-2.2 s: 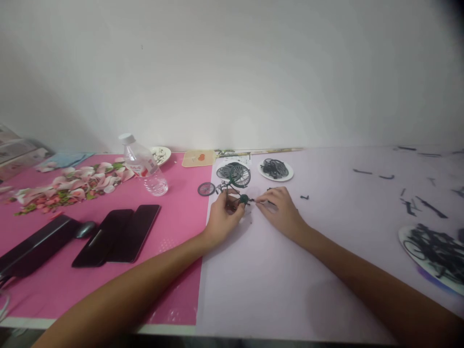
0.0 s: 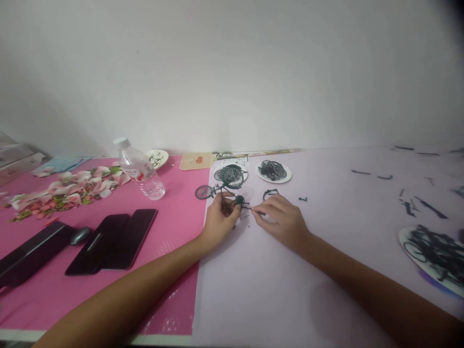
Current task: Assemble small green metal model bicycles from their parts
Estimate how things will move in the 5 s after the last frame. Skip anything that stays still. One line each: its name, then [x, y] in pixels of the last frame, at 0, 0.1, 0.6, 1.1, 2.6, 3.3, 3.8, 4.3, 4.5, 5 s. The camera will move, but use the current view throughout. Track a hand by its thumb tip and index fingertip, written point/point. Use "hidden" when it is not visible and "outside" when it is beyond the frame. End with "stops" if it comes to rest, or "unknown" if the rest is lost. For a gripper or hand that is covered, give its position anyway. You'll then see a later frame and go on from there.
green model bicycle: [229, 188] [229, 188] [230, 188] [231, 188] [235, 191] [235, 192] [235, 192] [234, 191] [232, 189] [239, 193]
small black screwdriver: [257, 211] [257, 211] [257, 211] [256, 210] [257, 210] [258, 210] [258, 210] [259, 210] [259, 211] [270, 198]
left hand: [240, 204]/[234, 198] [239, 204]/[234, 198] [240, 206]/[234, 198] [241, 207]/[237, 199] [244, 213]/[243, 203] [243, 215]/[243, 202] [244, 215]/[244, 201] [242, 211]/[243, 203] [239, 204]/[239, 200] [245, 209]/[245, 205]
right hand: [256, 213]/[251, 214] [256, 213]/[251, 214] [257, 211]/[253, 212] [257, 212]/[253, 211] [255, 208]/[263, 214] [258, 208]/[263, 214] [258, 211]/[260, 211] [257, 209]/[260, 213] [257, 209]/[259, 213] [257, 205]/[274, 208]

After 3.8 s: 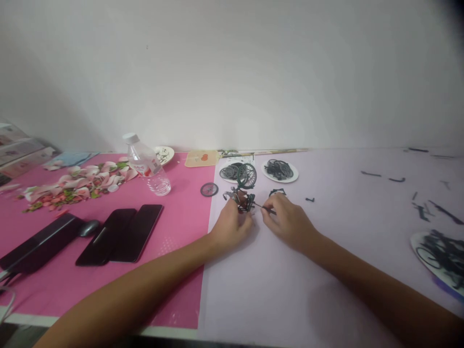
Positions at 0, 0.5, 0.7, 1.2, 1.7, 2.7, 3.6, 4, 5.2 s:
green model bicycle: [242, 190] [241, 190] [239, 188] [246, 192] [250, 194] [251, 197] stops
small black screwdriver: [265, 209] [265, 209] [266, 210] [278, 197] [282, 199] [279, 204] [282, 203] [284, 200] [281, 199]
left hand: [250, 214]/[251, 200] [248, 210]/[250, 202] [245, 203]/[245, 199] [252, 208]/[251, 204] [255, 211]/[254, 209] [256, 211]/[250, 212] [261, 216]/[255, 206] [260, 212]/[256, 204] [259, 210]/[262, 206]
right hand: [264, 210]/[267, 211] [264, 208]/[267, 213] [264, 208]/[266, 212] [264, 204]/[281, 207] [267, 202]/[284, 208] [265, 207]/[281, 213] [263, 205]/[284, 206] [263, 204]/[283, 207] [260, 207]/[279, 209]

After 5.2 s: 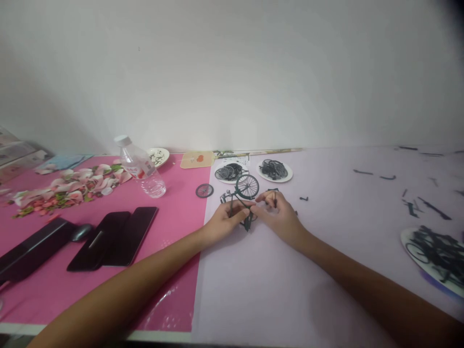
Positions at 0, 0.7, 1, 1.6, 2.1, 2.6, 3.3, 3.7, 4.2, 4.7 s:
green model bicycle: [243, 199] [235, 194] stops
small black screwdriver: [274, 198] [266, 201] [263, 203] [262, 209] [261, 210] [262, 210] [257, 209] [260, 212] [260, 211] [262, 205]
left hand: [252, 210]/[256, 206] [246, 204]/[250, 200] [243, 203]/[245, 197] [244, 203]/[245, 197] [243, 203]/[245, 197] [244, 207]/[245, 197] [246, 210]/[247, 197] [244, 211]/[246, 197] [246, 213]/[246, 198] [249, 213]/[247, 198]
right hand: [254, 207]/[273, 209] [284, 196]/[277, 206] [258, 204]/[260, 205] [255, 208]/[255, 210] [255, 210]/[253, 211] [254, 215]/[253, 211] [255, 209]/[261, 212] [256, 210]/[260, 212] [256, 209]/[261, 213] [260, 206]/[261, 209]

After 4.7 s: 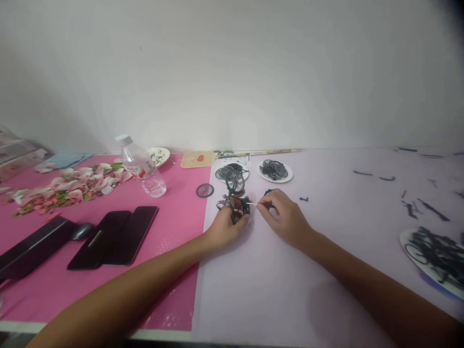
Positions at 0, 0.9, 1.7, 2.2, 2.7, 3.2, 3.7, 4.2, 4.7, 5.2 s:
small black screwdriver: [262, 205] [258, 219] stops
left hand: [249, 214]/[247, 199] [247, 217]/[250, 210] [247, 217]/[248, 212] stops
right hand: [260, 206]/[262, 209] [252, 219]/[252, 221] [251, 221]/[249, 223] [250, 220]/[253, 224] [253, 221]/[254, 221] [252, 219]/[258, 224] [255, 224]/[254, 221] [255, 222]/[255, 222] [252, 221]/[256, 225] [254, 223]/[254, 222]

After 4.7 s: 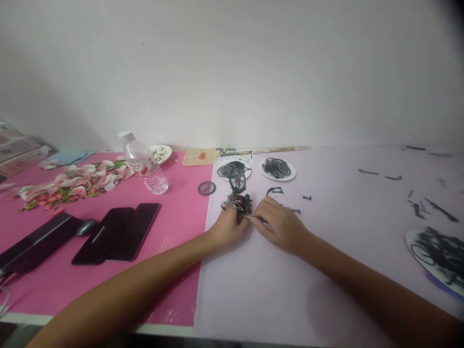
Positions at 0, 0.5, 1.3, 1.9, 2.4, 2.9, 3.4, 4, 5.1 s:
green model bicycle: [238, 193] [238, 193] [238, 194] [238, 194] [235, 192] [239, 193] [245, 195] [247, 196] [249, 201]
small black screwdriver: [260, 218] [259, 219] [259, 218] [260, 219] [260, 213] [262, 197] [265, 202] [266, 206] [267, 207]
left hand: [250, 214]/[252, 212] [249, 214]/[253, 213] [248, 213]/[252, 213] [251, 214]/[251, 212] [250, 207]/[247, 197] [252, 210]/[249, 200] [253, 211]/[256, 202] [253, 211]/[254, 206] [253, 211]/[252, 206]
right hand: [255, 219]/[259, 223] [257, 221]/[256, 220] [256, 219]/[256, 219] [254, 218]/[258, 223] [258, 215]/[260, 218] [268, 200]/[265, 203] [259, 206]/[257, 201] [259, 206]/[258, 206] [261, 207]/[259, 209]

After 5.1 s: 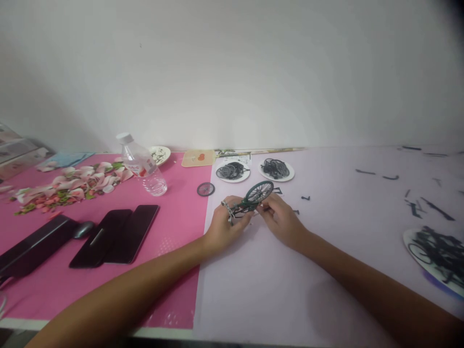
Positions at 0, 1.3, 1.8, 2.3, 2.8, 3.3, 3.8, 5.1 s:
green model bicycle: [248, 202] [233, 190] [232, 189] [231, 188] [225, 181] [220, 186] [229, 189] [236, 195]
small black screwdriver: [266, 208] [297, 188] stops
small dark bicycle crank part: [296, 212] [296, 212] [296, 212] [292, 208] [245, 200] [241, 200] [241, 200] [245, 205]
left hand: [252, 211]/[251, 207] [245, 201]/[240, 203] [244, 200]/[241, 202] [242, 198]/[239, 199] [237, 189]/[232, 191] [231, 195]/[229, 197] [239, 203]/[237, 202] [251, 216]/[246, 204]
right hand: [260, 208]/[257, 210] [293, 186]/[290, 189] [297, 183]/[296, 185] [292, 208]/[297, 211] [254, 199]/[254, 201] [248, 204]/[247, 203] [244, 207]/[247, 208] [246, 209]/[248, 206]

